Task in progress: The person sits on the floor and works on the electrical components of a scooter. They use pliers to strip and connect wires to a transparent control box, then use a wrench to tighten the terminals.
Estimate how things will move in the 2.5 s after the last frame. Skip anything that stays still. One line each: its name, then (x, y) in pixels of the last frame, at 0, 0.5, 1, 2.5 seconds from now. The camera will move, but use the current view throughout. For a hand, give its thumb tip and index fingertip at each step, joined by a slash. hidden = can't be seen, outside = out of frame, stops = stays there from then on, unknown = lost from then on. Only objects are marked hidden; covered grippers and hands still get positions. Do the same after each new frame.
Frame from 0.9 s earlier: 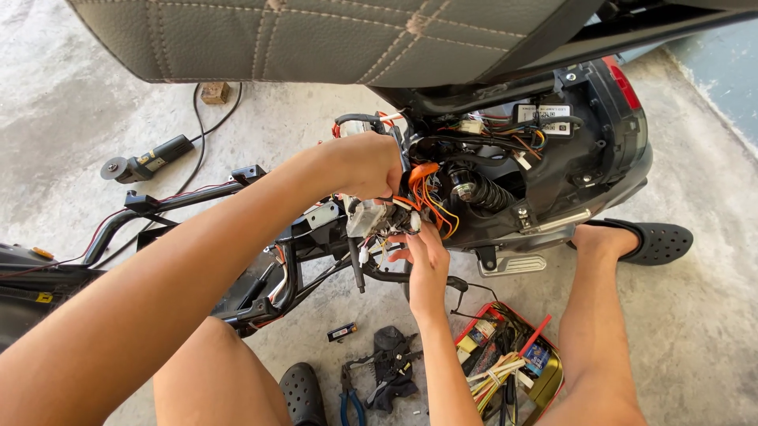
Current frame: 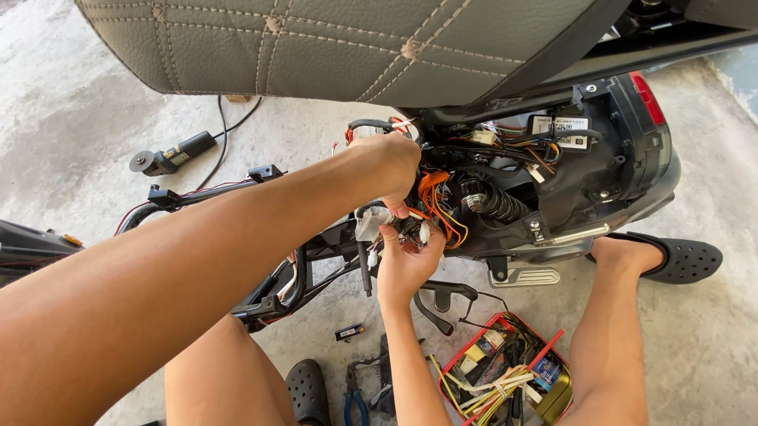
wire bundle with transparent box and white connectors: (394, 227) (394, 226) (400, 229) (426, 231)
left hand: (401, 223)/(387, 186) (394, 209)/(380, 186) (395, 206)/(398, 200) (375, 207)/(383, 200)
right hand: (383, 224)/(416, 217) (384, 226)/(416, 217) (635, 232)/(618, 214) (675, 239)/(654, 222)

